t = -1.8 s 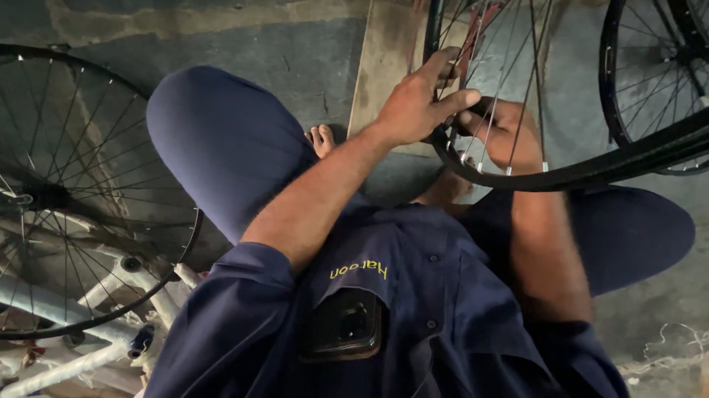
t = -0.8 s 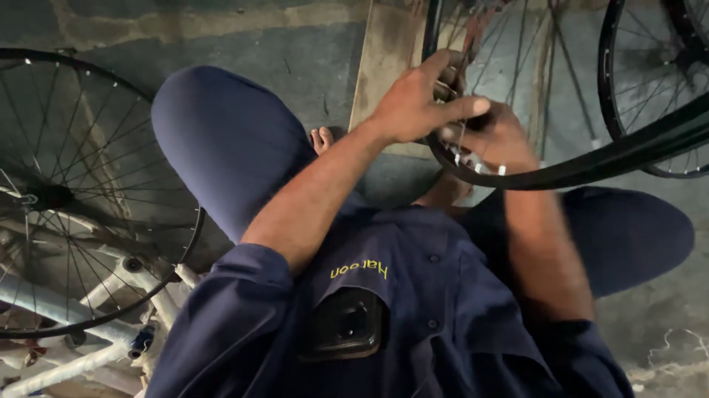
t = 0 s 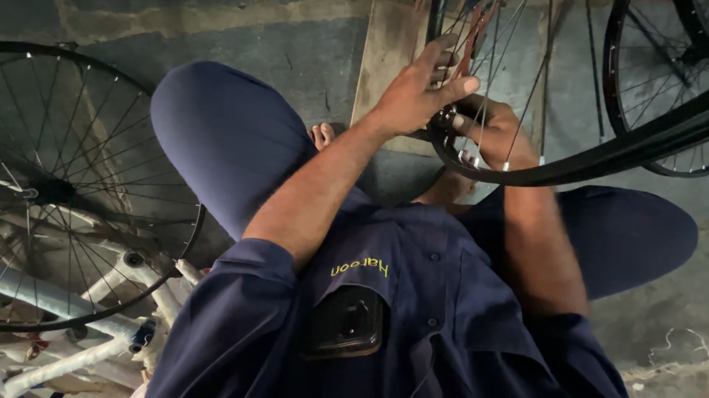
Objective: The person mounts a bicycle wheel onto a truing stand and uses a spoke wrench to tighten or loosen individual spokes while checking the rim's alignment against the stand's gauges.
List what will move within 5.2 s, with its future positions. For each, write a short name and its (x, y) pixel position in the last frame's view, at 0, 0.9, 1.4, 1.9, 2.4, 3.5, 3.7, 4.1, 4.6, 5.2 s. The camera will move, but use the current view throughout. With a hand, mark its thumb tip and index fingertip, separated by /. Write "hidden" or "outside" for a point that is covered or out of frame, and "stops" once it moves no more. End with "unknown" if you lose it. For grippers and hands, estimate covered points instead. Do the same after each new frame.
black spoked bicycle wheel: (543, 75) (540, 77) (539, 78) (541, 73) (561, 58) (531, 70) (547, 73) (521, 86) (520, 90) (527, 93)
round silver spoke wrench: (448, 117) (444, 125) (446, 110) (454, 122) (461, 125) (433, 110) (445, 95) (465, 104) (462, 113) (458, 124)
left hand: (472, 86)/(450, 35) (464, 79)/(457, 52) (452, 83)/(456, 66) (455, 119)/(446, 94) (457, 138)/(462, 121) (435, 104)/(424, 85) (459, 113)/(447, 93) (410, 176)/(424, 151) (410, 171)/(419, 150) (422, 187)/(426, 167)
right hand: (452, 118)/(447, 106) (453, 129)/(447, 108) (445, 116)/(455, 104) (453, 139)/(462, 129) (453, 170)/(461, 163) (436, 120)/(437, 96) (433, 101)/(443, 86) (460, 110)/(462, 101) (452, 108)/(444, 112) (464, 109)/(456, 104)

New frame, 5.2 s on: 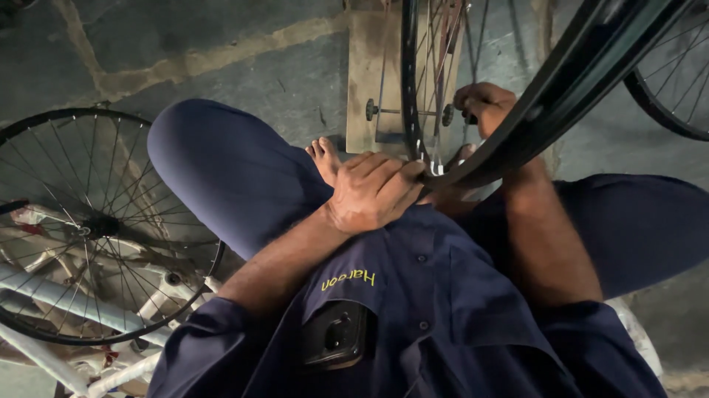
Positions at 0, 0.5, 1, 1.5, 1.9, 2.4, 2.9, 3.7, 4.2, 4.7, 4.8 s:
black spoked bicycle wheel: (515, 72) (523, 51) (533, 40) (531, 42) (519, 43) (524, 45) (530, 43) (529, 34) (530, 25) (522, 34) (520, 33)
round silver spoke wrench: (468, 113) (440, 98) (443, 95) (445, 109) (447, 121) (455, 125) (449, 111) (445, 99) (442, 124) (444, 132) (442, 112)
left hand: (420, 184)/(418, 164) (426, 65)/(412, 36) (451, 72)/(435, 28) (457, 79)/(442, 35) (457, 88)/(450, 45) (464, 95)/(454, 46) (453, 82)/(445, 34) (442, 102)/(438, 76) (444, 134)/(458, 111) (440, 144)/(467, 112) (439, 123)/(460, 96)
right hand: (471, 96)/(464, 92) (455, 98)/(452, 80) (444, 92)/(454, 80) (438, 86)/(448, 71) (455, 123)/(444, 98) (460, 128)/(449, 105) (445, 108)/(449, 86) (456, 111)/(464, 87) (452, 164)/(463, 153) stops

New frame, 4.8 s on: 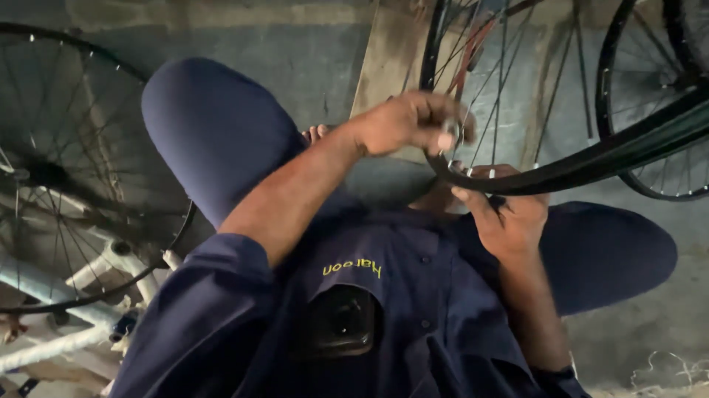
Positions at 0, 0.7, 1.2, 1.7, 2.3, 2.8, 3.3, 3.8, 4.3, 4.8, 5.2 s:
black spoked bicycle wheel: (543, 82) (535, 85) (548, 82) (533, 81) (519, 99) (513, 106) (515, 103) (523, 103) (513, 105) stops
round silver spoke wrench: (451, 135) (446, 127) (450, 151) (425, 117) (469, 129) hidden hidden hidden hidden hidden hidden
left hand: (449, 145)/(468, 124) (448, 141)/(443, 115) (458, 160)/(466, 136) (430, 120)/(434, 93) (412, 176)/(420, 155) (409, 173)/(415, 155) (412, 174)/(417, 152) (433, 185)/(431, 165) (411, 173)/(415, 156) (415, 180)/(421, 157) (416, 178)/(422, 157)
right hand: (459, 183)/(470, 177) (459, 185)/(472, 175) (467, 190)/(481, 178) (426, 128)/(426, 104) (481, 116)/(478, 106) (441, 136)/(440, 122) (449, 133)/(440, 119) (447, 120)/(436, 125) (446, 119)/(439, 120) (446, 148)/(438, 127) (453, 118)/(448, 119)

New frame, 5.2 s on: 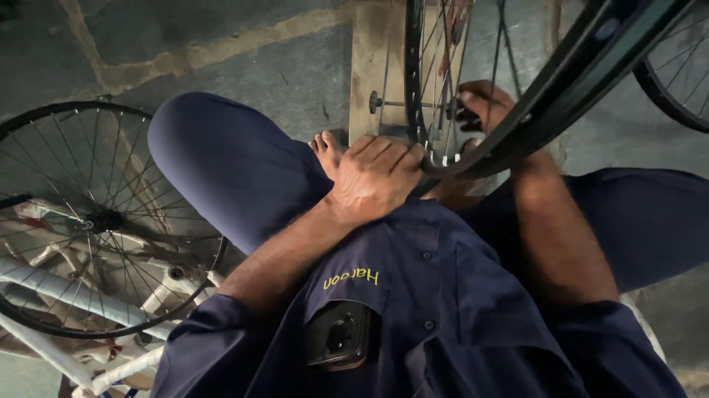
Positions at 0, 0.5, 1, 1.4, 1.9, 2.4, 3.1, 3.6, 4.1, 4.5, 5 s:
black spoked bicycle wheel: (515, 66) (516, 49) (515, 50) (514, 52) (508, 54) (517, 50) (518, 67) (507, 67) (519, 76) (514, 74) (509, 71)
round silver spoke wrench: hidden (441, 109) (433, 105) (431, 106) (426, 116) (432, 118) (423, 98) (425, 105) (447, 72) (463, 79) (456, 86)
left hand: (420, 171)/(421, 148) (446, 75)/(437, 30) (451, 74)/(440, 26) (451, 74)/(439, 24) (449, 76)/(442, 33) (431, 53)/(441, 46) (420, 77)/(419, 53) (419, 109)/(411, 87) (466, 162)/(451, 129) (414, 165)/(416, 142) (421, 176)/(424, 155)
right hand: (466, 93)/(465, 95) (452, 94)/(449, 86) (437, 105)/(441, 84) (429, 106)/(436, 83) (438, 123)/(425, 95) (439, 123)/(428, 102) (423, 109)/(428, 88) (449, 115)/(436, 75) (447, 80)/(451, 61) (467, 74)/(475, 61) (460, 83)/(464, 71)

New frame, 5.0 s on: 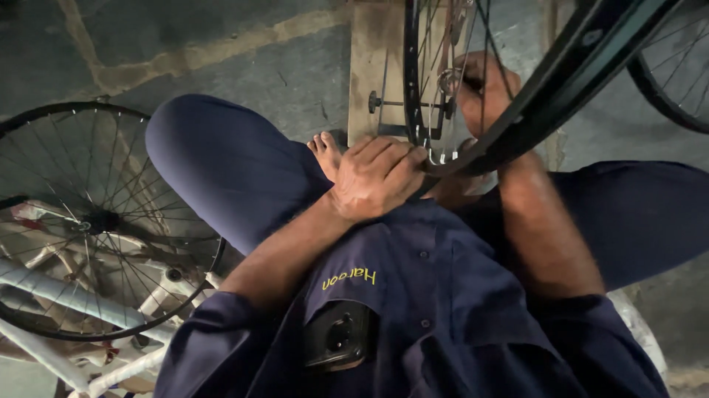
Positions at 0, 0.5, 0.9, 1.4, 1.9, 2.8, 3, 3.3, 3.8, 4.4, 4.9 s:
black spoked bicycle wheel: (505, 64) (523, 46) (531, 41) (532, 42) (520, 38) (531, 39) (533, 38) (535, 38) (534, 34) (520, 40) (513, 49)
round silver spoke wrench: (451, 81) (438, 87) (437, 92) (436, 101) (434, 110) (437, 85) (434, 84) (429, 87) (445, 78) (465, 67) (480, 67)
left hand: (417, 170)/(421, 148) (440, 56)/(423, 12) (447, 72)/(425, 13) (449, 72)/(427, 10) (450, 75)/outside (442, 67)/(427, 10) (440, 68)/(425, 9) (434, 71)/(419, 13) (434, 74)/(419, 16) (481, 177)/(466, 146) (423, 163)/(424, 149)
right hand: (455, 78)/(459, 65) (449, 90)/(449, 76) (435, 94)/(451, 80) (429, 83)/(433, 73) (442, 115)/(432, 89) (448, 80)/(446, 65) (447, 79)/(440, 65) (429, 89)/(430, 67) (415, 88)/(433, 56) (472, 74)/(475, 50) (487, 73)/(489, 52)

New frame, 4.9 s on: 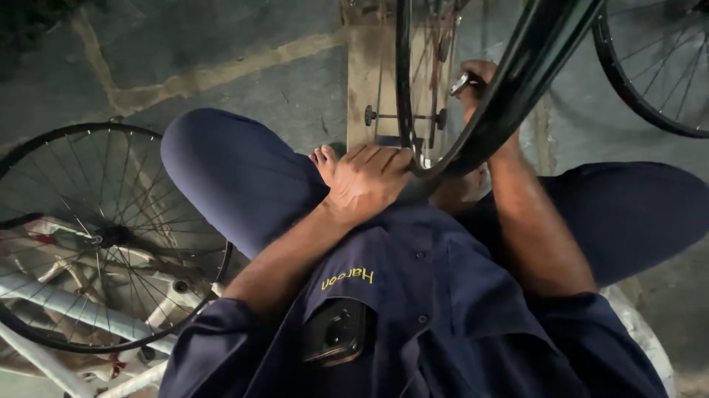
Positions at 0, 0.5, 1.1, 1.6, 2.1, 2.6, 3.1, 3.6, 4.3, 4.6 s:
black spoked bicycle wheel: (482, 66) (479, 67) (502, 58) (482, 74) (477, 77) (481, 75) (493, 70) (495, 74) (495, 79) (492, 81)
round silver spoke wrench: (461, 84) (459, 84) (431, 114) (433, 113) (429, 114) (428, 113) (426, 141) (424, 126) (453, 83) (452, 84)
left hand: (408, 174)/(407, 161) (433, 183)/(417, 169) (429, 101)/(412, 59) (422, 105)/(411, 65) (420, 103)/(409, 64) (423, 103)/(410, 64) (431, 114)/(425, 72) (427, 99)/(414, 57) (409, 177)/(413, 154) (413, 177)/(415, 157)
right hand: (468, 89)/(467, 70) (465, 85)/(462, 72) (439, 112)/(432, 99) (425, 113)/(431, 106) (422, 111)/(427, 102) (409, 121)/(426, 104) (438, 146)/(423, 125) (415, 127)/(416, 106) (456, 85)/(462, 73) (452, 82)/(459, 70)

